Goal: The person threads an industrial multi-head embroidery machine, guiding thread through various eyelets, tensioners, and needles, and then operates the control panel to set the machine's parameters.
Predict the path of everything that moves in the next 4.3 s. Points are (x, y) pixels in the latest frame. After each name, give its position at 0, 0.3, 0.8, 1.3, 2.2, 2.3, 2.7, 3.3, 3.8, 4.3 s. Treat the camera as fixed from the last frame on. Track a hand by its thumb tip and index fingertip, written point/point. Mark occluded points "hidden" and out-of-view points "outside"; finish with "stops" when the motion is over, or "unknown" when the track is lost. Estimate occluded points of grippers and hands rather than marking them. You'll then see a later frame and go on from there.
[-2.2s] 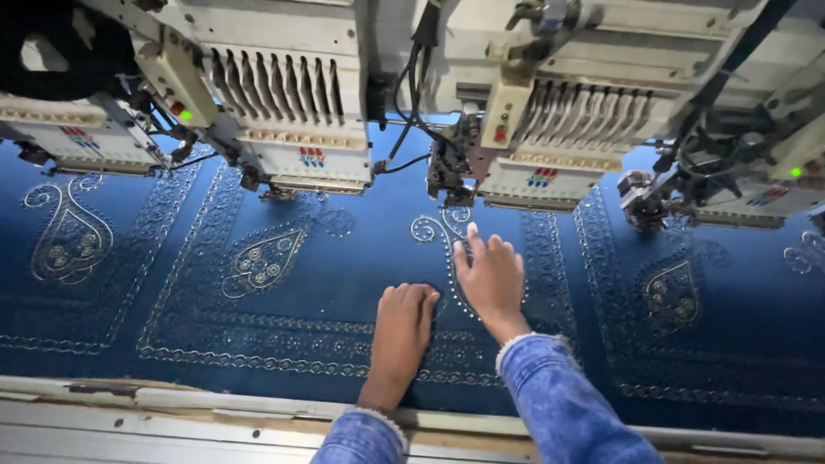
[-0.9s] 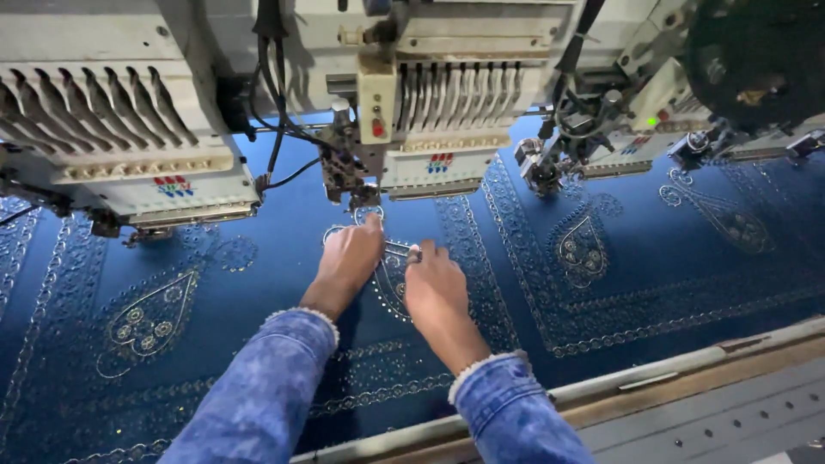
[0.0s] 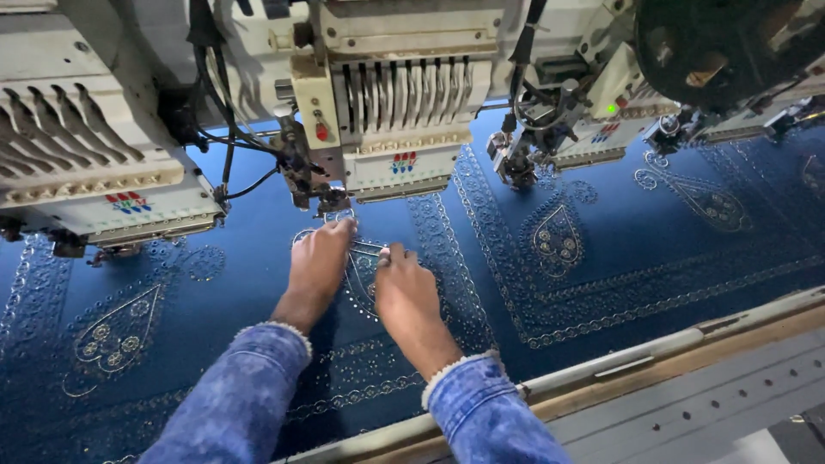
left hand: (350, 235)/(352, 229) (349, 229)/(353, 230) (368, 248)/(357, 249) (334, 236)/(332, 242) (330, 289)/(330, 298) (333, 306)/(327, 319) (331, 316)/(327, 334) (280, 340)/(287, 354) (224, 408)/(233, 421) (270, 397)/(270, 397)
right hand: (388, 274)/(390, 263) (390, 272)/(392, 263) (384, 272)/(392, 261) (387, 278)/(386, 259) (375, 286)/(387, 249) (360, 273)/(383, 239) (339, 252)/(369, 215) (311, 346)/(334, 290) (335, 407)/(340, 348) (330, 399)/(323, 351)

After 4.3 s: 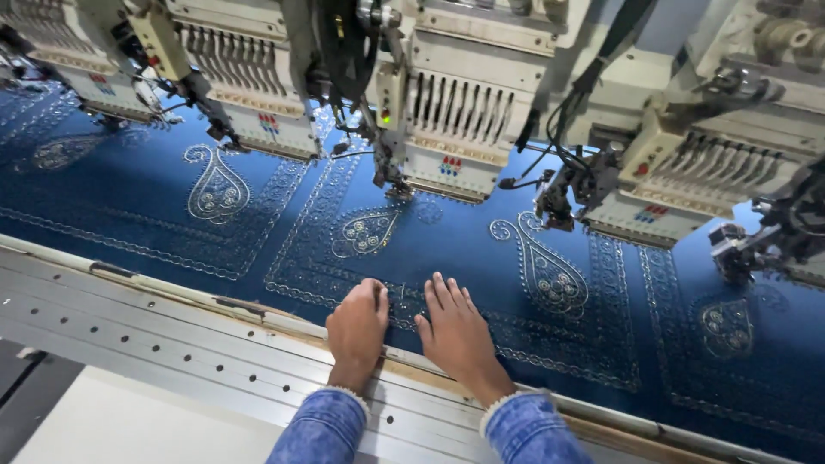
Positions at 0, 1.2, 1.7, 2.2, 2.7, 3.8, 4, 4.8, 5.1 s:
left hand: (383, 290)/(381, 294) (284, 255)/(283, 273) (262, 211)/(268, 211) (273, 214)/(267, 220) (285, 213)/(281, 226) (378, 214)/(366, 232) (408, 204)/(408, 202) (405, 248)/(409, 237) (425, 286)/(424, 302)
right hand: (418, 316)/(427, 283) (340, 283)/(342, 281) (288, 273)/(308, 244) (287, 274)/(307, 244) (288, 273)/(308, 243) (387, 257)/(399, 235) (399, 254)/(412, 231) (414, 281)/(418, 257) (428, 313)/(423, 261)

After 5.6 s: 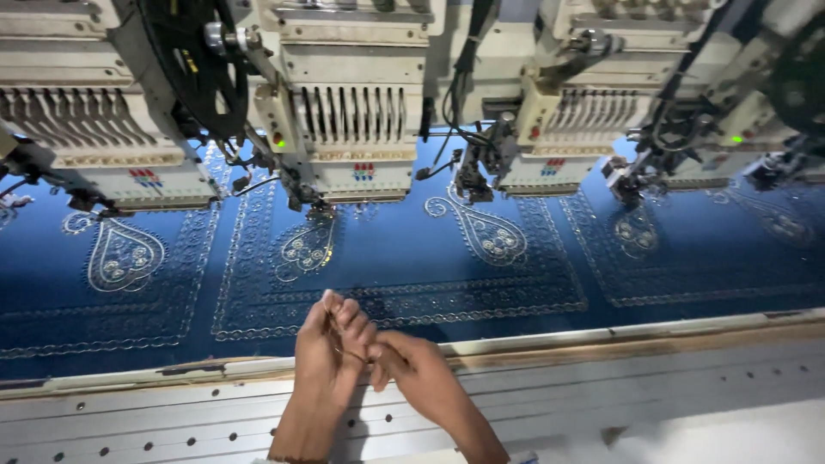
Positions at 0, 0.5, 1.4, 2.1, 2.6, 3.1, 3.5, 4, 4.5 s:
left hand: (333, 295)/(331, 312) (423, 324)/(417, 347) (308, 358)/(311, 341) (315, 332)/(316, 334) (506, 294)/(500, 295) (522, 244)/(519, 235) (560, 253)/(563, 247) (556, 256)/(555, 248) (536, 253)/(540, 237)
right hand: (370, 346)/(367, 364) (465, 347)/(459, 357) (357, 355)/(348, 350) (347, 352)/(342, 341) (579, 262)/(581, 254) (572, 254)/(578, 261) (594, 241)/(578, 252) (599, 242)/(587, 250) (603, 243)/(589, 248)

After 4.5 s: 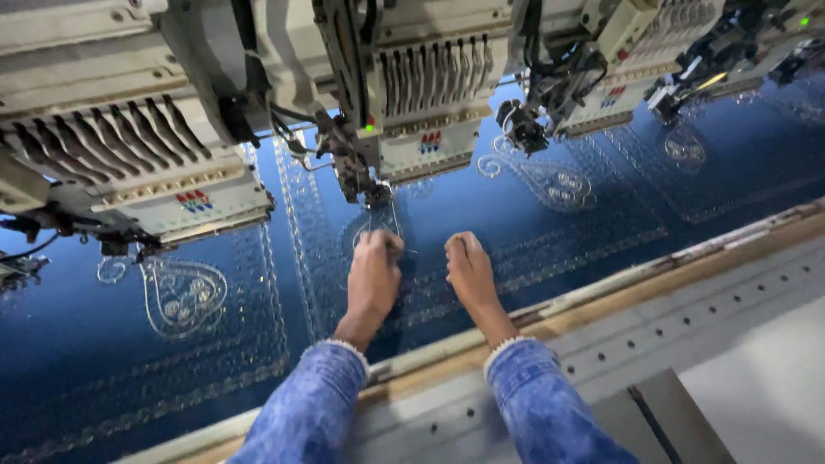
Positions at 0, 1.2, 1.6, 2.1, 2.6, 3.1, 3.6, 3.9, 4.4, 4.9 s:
left hand: (392, 266)/(392, 247) (388, 304)/(394, 289) (440, 314)/(446, 305) (451, 302)/(442, 302) (347, 235)/(356, 239) (369, 227)/(368, 227) (380, 225)/(370, 237) (341, 215)/(351, 224) (362, 236)/(359, 228) (358, 241)/(360, 240)
right hand: (457, 242)/(446, 249) (452, 247)/(443, 251) (475, 272)/(462, 268) (478, 271)/(466, 265) (458, 272)/(448, 269) (458, 274)/(445, 276) (454, 272)/(443, 280) (450, 273)/(442, 282) stops

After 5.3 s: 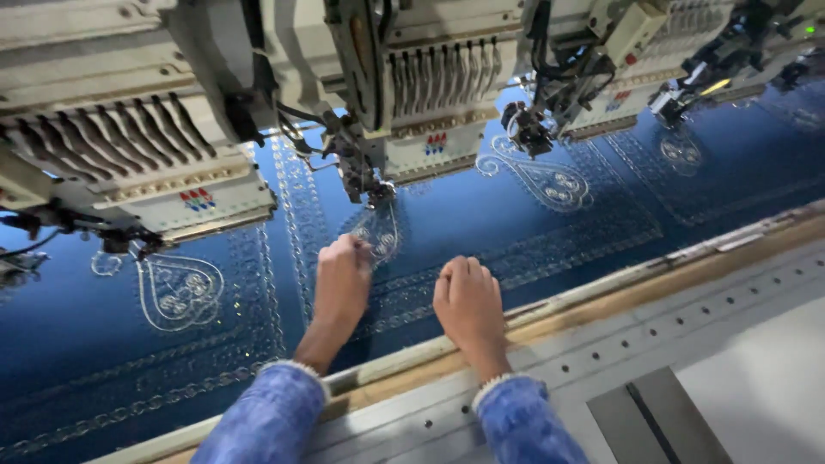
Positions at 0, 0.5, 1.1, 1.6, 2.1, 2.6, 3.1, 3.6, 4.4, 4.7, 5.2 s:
left hand: (365, 251)/(363, 250) (353, 239)/(358, 237) (373, 233)/(368, 234) (373, 234)/(365, 224) (351, 274)/(351, 269) (354, 272)/(356, 272) (335, 270)/(337, 270) (323, 267)/(327, 267) (313, 309)/(311, 309) (312, 309)/(312, 311) (317, 312)/(318, 310)
right hand: (451, 276)/(447, 282) (446, 281)/(446, 281) (443, 284)/(445, 284) (445, 282)/(447, 284) (427, 275)/(422, 271) (385, 236)/(385, 231) (384, 251)/(383, 229) (378, 257)/(374, 258) (369, 265)/(358, 265) (390, 275)/(382, 279) (362, 272)/(360, 249)

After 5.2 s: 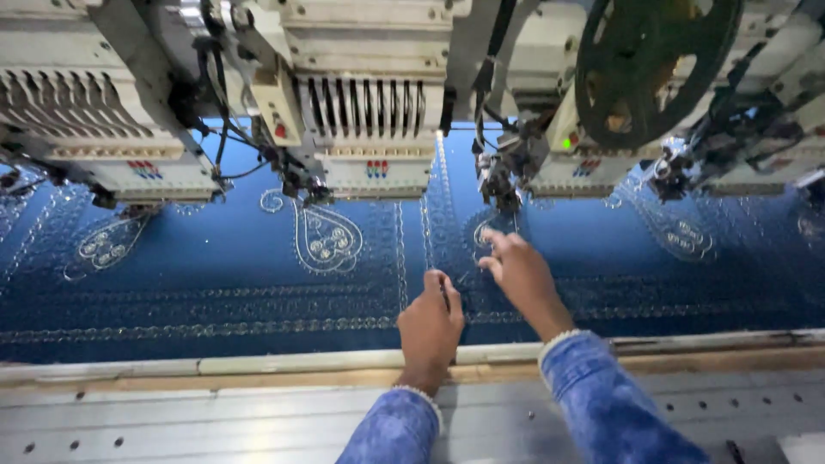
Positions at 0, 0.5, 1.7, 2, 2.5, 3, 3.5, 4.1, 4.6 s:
left hand: (447, 286)/(445, 285) (446, 285)/(442, 283) (427, 327)/(432, 341) outside outside unknown
right hand: (482, 263)/(484, 242) (481, 244)/(483, 245) (466, 351)/(470, 352) outside outside unknown

